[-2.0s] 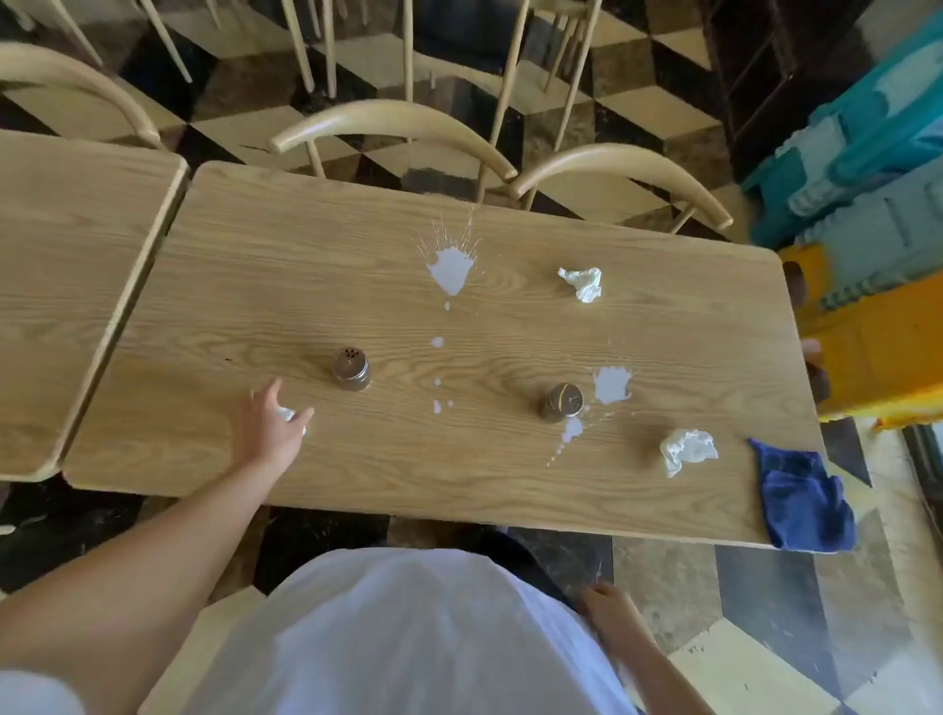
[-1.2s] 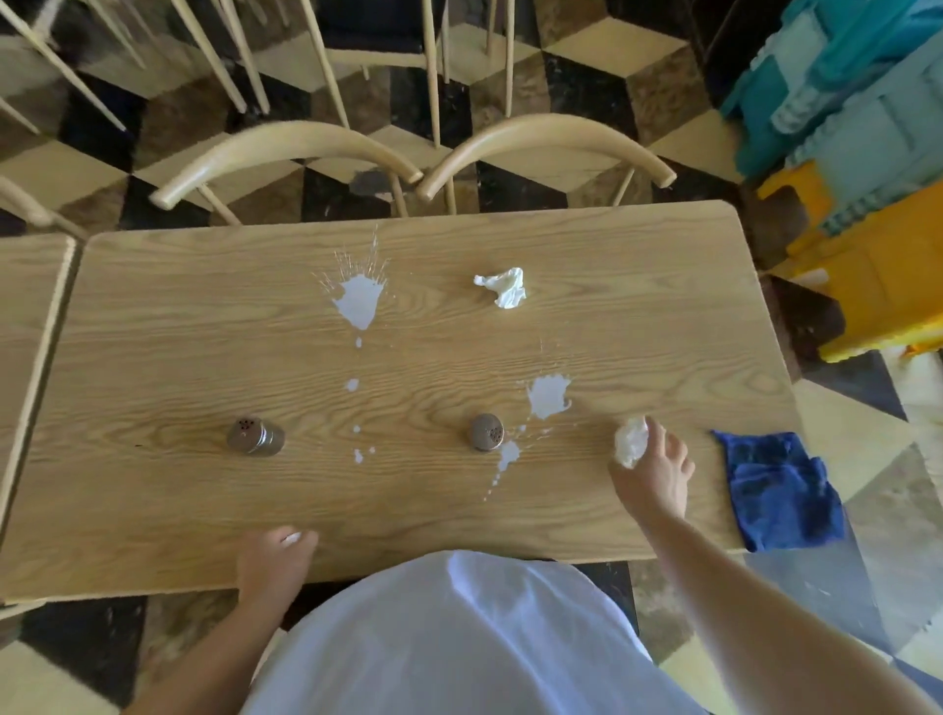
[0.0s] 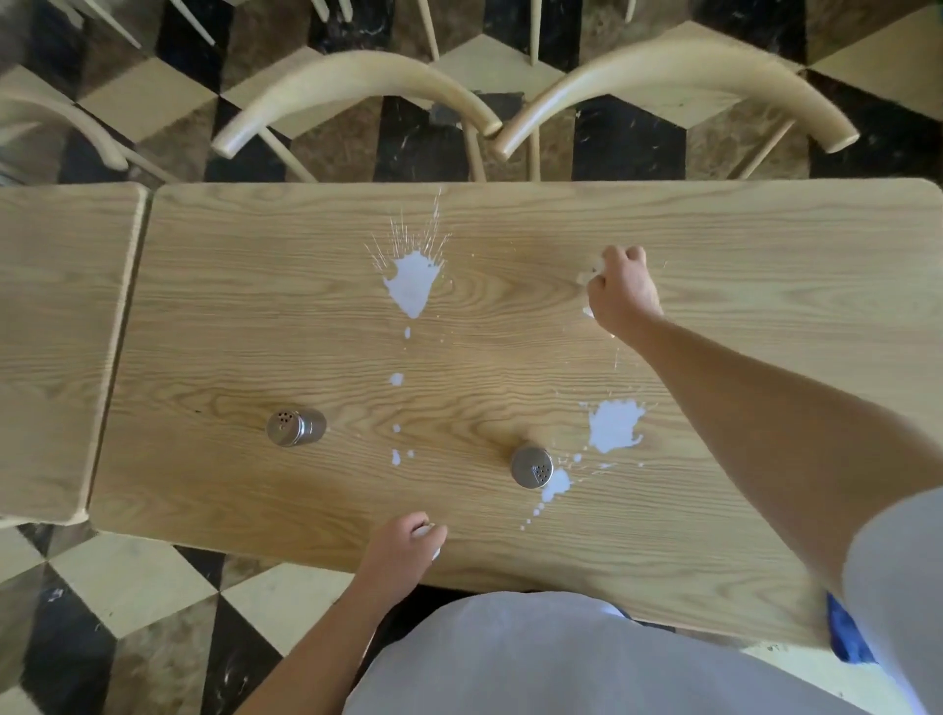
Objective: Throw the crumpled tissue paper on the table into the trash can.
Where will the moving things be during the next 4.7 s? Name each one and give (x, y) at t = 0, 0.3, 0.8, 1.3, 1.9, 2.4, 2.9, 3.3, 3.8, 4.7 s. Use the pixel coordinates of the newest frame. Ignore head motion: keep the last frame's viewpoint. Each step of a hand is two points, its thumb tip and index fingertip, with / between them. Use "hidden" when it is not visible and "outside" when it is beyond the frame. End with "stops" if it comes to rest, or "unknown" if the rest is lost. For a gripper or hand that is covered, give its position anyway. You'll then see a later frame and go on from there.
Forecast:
crumpled white tissue: (424, 532) (416, 532) (402, 531) (390, 531) (433, 580) (537, 627) (707, 621) (774, 612) (860, 606) (929, 431)
crumpled white tissue: (657, 489) (641, 552) (615, 657) outside hidden hidden hidden hidden hidden hidden
crumpled white tissue: (592, 283) (638, 404) (585, 607) outside outside outside outside outside outside outside
left hand: (437, 535)/(419, 550) (428, 562)/(406, 570) (422, 533)/(409, 543) (338, 609)/(351, 603) (412, 690)/(417, 685) outside outside outside outside outside
right hand: (613, 278)/(606, 270) (657, 412)/(636, 393) (639, 637)/(616, 639) outside outside outside outside outside outside outside

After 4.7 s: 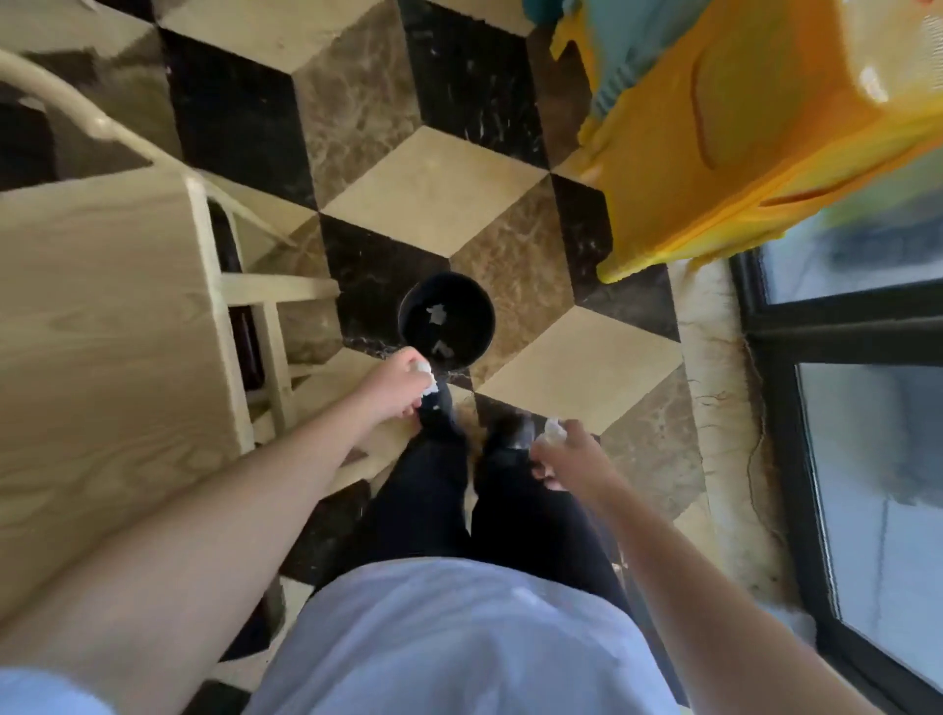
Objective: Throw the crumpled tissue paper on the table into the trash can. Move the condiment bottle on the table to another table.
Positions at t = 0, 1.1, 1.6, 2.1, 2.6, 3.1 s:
crumpled white tissue: (424, 376) (444, 344) (430, 342) stops
crumpled white tissue: hidden (478, 340) (466, 324) (466, 324) (466, 324) hidden
crumpled white tissue: (554, 432) (474, 333) (440, 324) (440, 324) (440, 324) hidden
left hand: (423, 380)/(430, 379) (442, 353)/(423, 328) (402, 391)/(407, 392) (339, 358)/(351, 359) (429, 604)/(443, 603) (490, 673)/(503, 677)
right hand: (537, 449)/(550, 432) (474, 346)/(474, 316) (513, 335)/(511, 332) (488, 366)/(485, 367) (577, 317)/(578, 322) (556, 381)/(559, 394)

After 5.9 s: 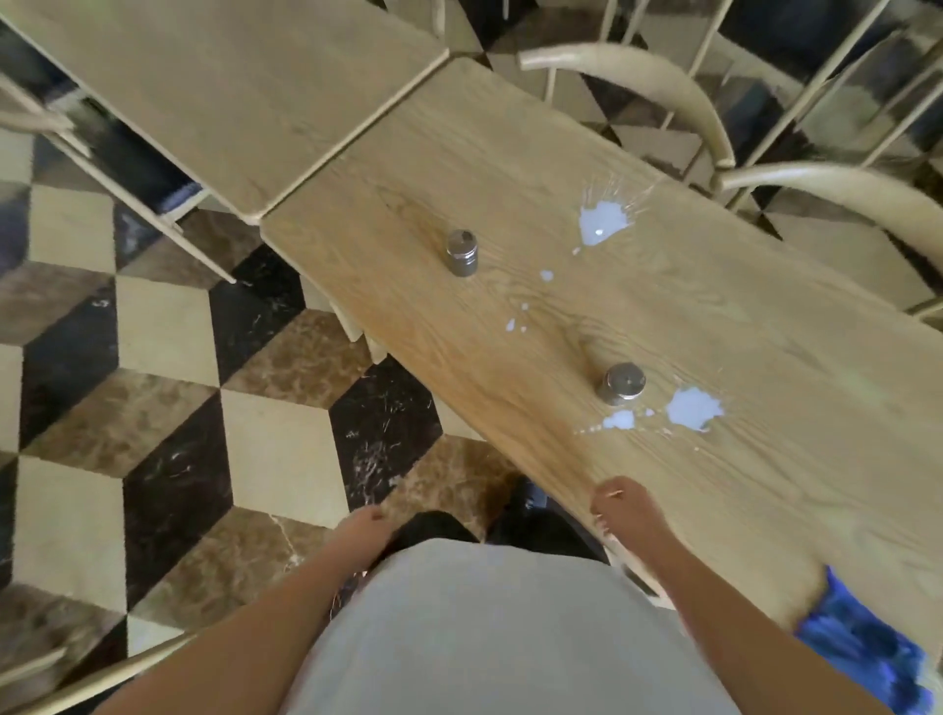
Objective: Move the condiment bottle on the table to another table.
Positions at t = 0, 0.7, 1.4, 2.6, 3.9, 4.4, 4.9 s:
metal-lidded condiment shaker: (461, 252) (472, 256) (444, 319) (331, 406) (95, 350) (7, 222) (64, 97)
metal-lidded condiment shaker: (620, 385) (624, 382) (582, 407) (479, 422) (229, 285) (158, 159) (160, 134)
left hand: (388, 514)/(393, 523) (489, 270)/(483, 223) (463, 319)/(451, 306) (349, 416)/(327, 393) (104, 346)/(82, 345) (20, 212)/outside (63, 95)/(55, 76)
right hand: (601, 502)/(599, 496) (606, 373)/(644, 363) (558, 401)/(590, 389) (465, 432)/(490, 421) (209, 293)/(224, 283) (131, 161)/(154, 146) (129, 128)/(160, 121)

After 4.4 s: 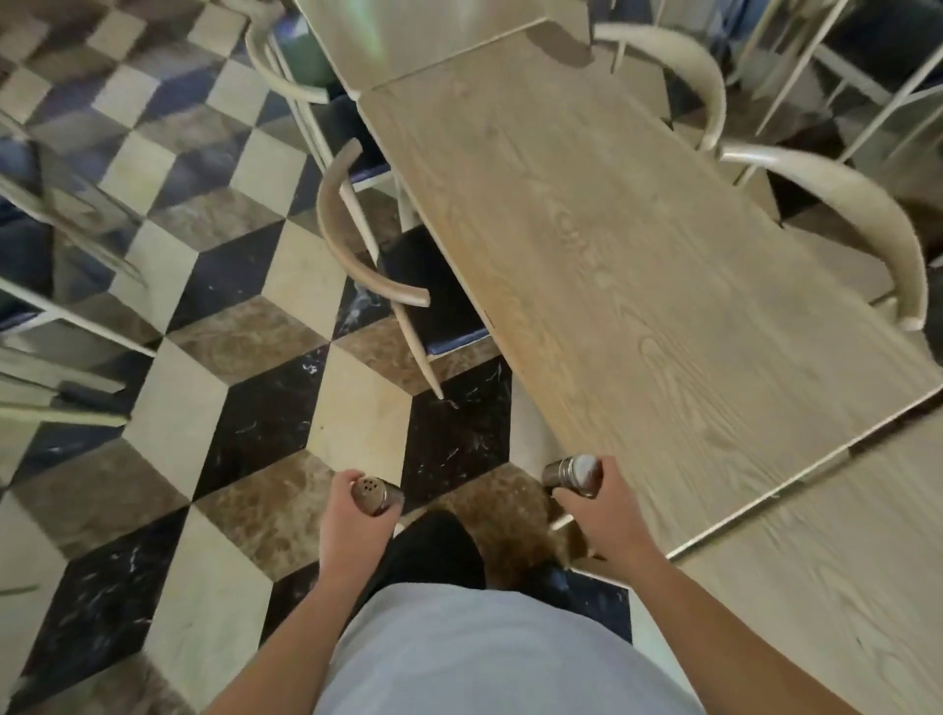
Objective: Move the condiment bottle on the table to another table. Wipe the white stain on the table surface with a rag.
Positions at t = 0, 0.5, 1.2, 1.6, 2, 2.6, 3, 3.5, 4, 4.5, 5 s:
metal-lidded condiment shaker: (377, 497) (462, 311) (552, 277) (583, 267) (602, 237) (586, 245) (586, 247) (586, 247) (579, 241) stops
metal-lidded condiment shaker: (573, 475) (562, 404) (624, 341) (641, 321) (657, 305) (671, 314) (666, 288) (631, 304) stops
left hand: (403, 504)/(368, 475) (471, 328)/(465, 298) (550, 292)/(561, 272) (568, 280)/(587, 259) (590, 250)/(611, 232) (579, 261)/(597, 241) (580, 258)/(595, 241) (574, 257)/(595, 241) (541, 279)/(545, 273) (482, 370)/(483, 373) (494, 537)/(491, 538)
right hand: (556, 491)/(580, 466) (540, 405)/(576, 406) (607, 338)/(628, 346) (627, 333)/(650, 328) (641, 312)/(666, 312) (644, 315)/(685, 325) (645, 290)/(697, 288) (612, 308)/(654, 299) (565, 395)/(582, 402) (455, 504)/(457, 504) (369, 663)/(365, 663)

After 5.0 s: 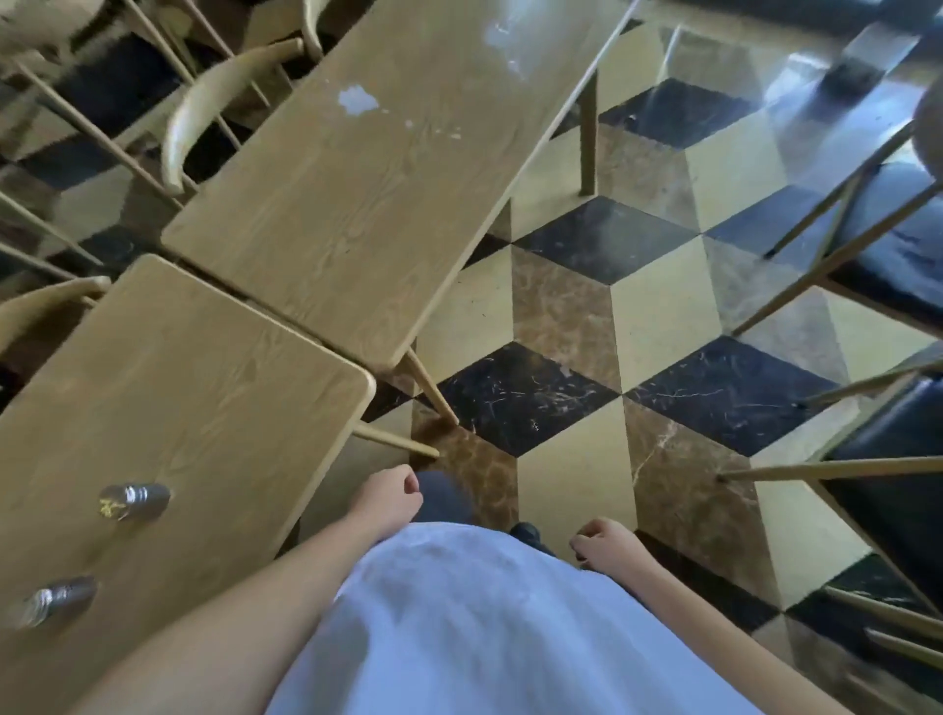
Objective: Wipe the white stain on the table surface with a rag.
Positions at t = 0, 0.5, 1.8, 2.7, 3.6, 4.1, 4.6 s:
blue rag: hidden outside outside outside outside (559, 17) outside
left hand: (414, 493)/(417, 495) (524, 355)/(528, 361) (558, 129)/(560, 135) (599, 31)/(575, 36) (595, 35)/(571, 27) (581, 17)/(557, 16) (481, 63)/(440, 47)
right hand: (572, 538)/(576, 541) (650, 448)/(649, 454) (659, 78)/(666, 74) outside outside (557, 11)/(532, 16) outside

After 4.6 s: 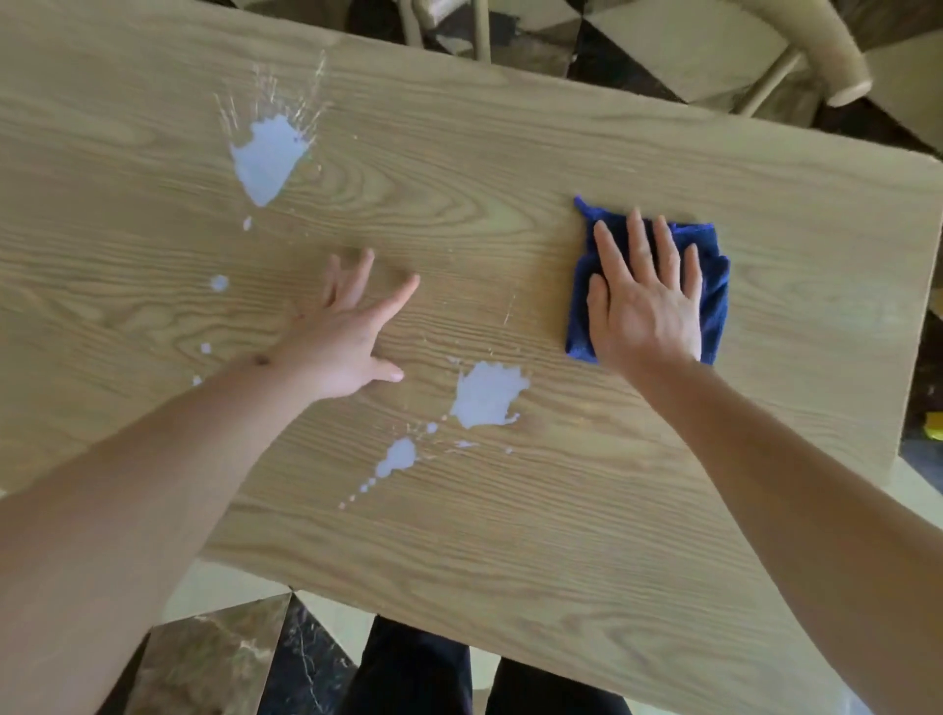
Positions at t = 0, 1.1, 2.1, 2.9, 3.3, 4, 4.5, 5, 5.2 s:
blue rag: (648, 288) (521, 359) (550, 302) (546, 575) (503, 598) (447, 396) (416, 316) (343, 517) (344, 495)
left hand: (404, 368)/(415, 271) (403, 367)/(416, 254) (402, 368)/(415, 257) (399, 369)/(410, 257) (403, 368)/(404, 261) (385, 354)/(389, 259) (264, 553)/(249, 436) (194, 494)/(155, 376) (179, 483)/(136, 345)
right hand: (601, 277)/(610, 229) (487, 350)/(519, 304) (518, 292)/(528, 245) (504, 536)/(561, 498) (502, 569)/(531, 524) (438, 355)/(485, 316) (368, 299)/(428, 254) (314, 546)/(324, 481) (330, 522)/(330, 455)

